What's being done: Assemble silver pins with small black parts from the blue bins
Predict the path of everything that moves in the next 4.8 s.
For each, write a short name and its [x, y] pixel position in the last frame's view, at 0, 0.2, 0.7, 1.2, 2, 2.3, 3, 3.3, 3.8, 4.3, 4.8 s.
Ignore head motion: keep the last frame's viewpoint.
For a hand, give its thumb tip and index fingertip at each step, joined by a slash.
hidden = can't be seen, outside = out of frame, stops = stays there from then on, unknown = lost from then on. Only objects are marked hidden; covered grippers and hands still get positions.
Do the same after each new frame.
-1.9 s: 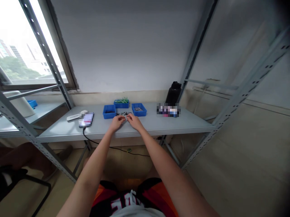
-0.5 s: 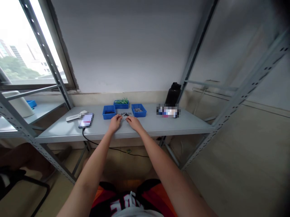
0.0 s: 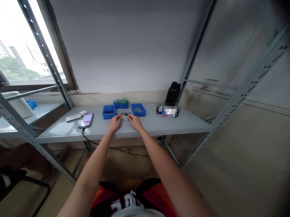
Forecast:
small silver pins: [128, 117] [129, 117] [128, 117] [126, 119] [129, 115] [128, 116] [126, 118] [128, 117] [136, 110] stops
right hand: [127, 117]/[126, 119] [128, 116]/[126, 117] [128, 117]/[126, 117] [125, 121]/[125, 122] [129, 115]/[127, 116] [130, 117]/[126, 117] [129, 120]/[125, 121] [130, 119]/[126, 118] [133, 115]/[135, 108] [134, 116]/[135, 108] [136, 115]/[136, 110]

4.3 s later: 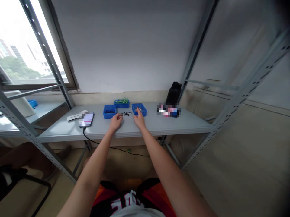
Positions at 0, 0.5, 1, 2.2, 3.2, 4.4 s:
right hand: [134, 115]/[136, 107] [137, 115]/[137, 109] [132, 118]/[130, 112] [127, 119]/[128, 118] [127, 119]/[126, 118] [130, 118]/[127, 118]

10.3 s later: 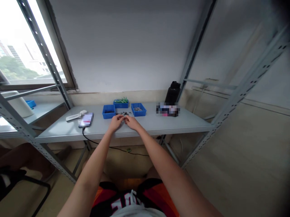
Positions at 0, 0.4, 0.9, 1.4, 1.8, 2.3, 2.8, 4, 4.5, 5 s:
small black parts: [123, 118] [123, 117] [123, 119] [123, 118] [122, 118] [109, 109] hidden hidden hidden hidden
left hand: [124, 117]/[125, 118] [124, 118]/[125, 117] [124, 120]/[125, 120] [123, 120]/[125, 119] [123, 119]/[124, 119] [114, 110]/[112, 108] [120, 116]/[122, 116] [121, 117]/[122, 116] [123, 118]/[125, 118] [124, 118]/[125, 118]
right hand: [125, 120]/[124, 121] [125, 119]/[124, 120] [127, 117]/[126, 117] [129, 119]/[126, 117] [129, 120]/[126, 118] [129, 118]/[127, 116] [130, 118]/[127, 117] [130, 116]/[128, 114] [129, 116]/[127, 115] [128, 116]/[126, 117]

